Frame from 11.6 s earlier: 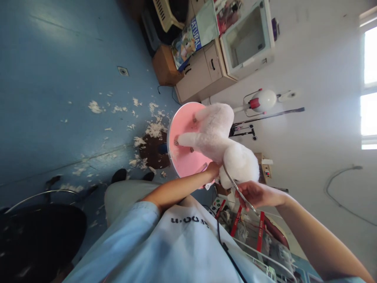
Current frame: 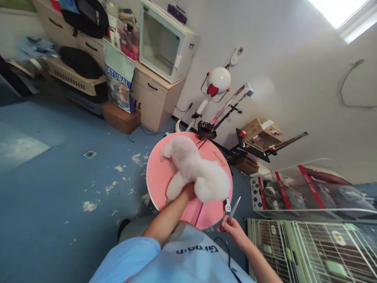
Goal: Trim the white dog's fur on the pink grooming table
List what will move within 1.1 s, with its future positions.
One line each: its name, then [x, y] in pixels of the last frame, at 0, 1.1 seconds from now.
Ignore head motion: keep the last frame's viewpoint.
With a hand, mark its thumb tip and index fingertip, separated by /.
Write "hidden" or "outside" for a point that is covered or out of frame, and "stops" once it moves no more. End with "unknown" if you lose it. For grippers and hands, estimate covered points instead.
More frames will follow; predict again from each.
curved silver grooming scissors: [232, 214] [200, 208]
right hand: [222, 222]/[225, 226] [197, 210]/[201, 214]

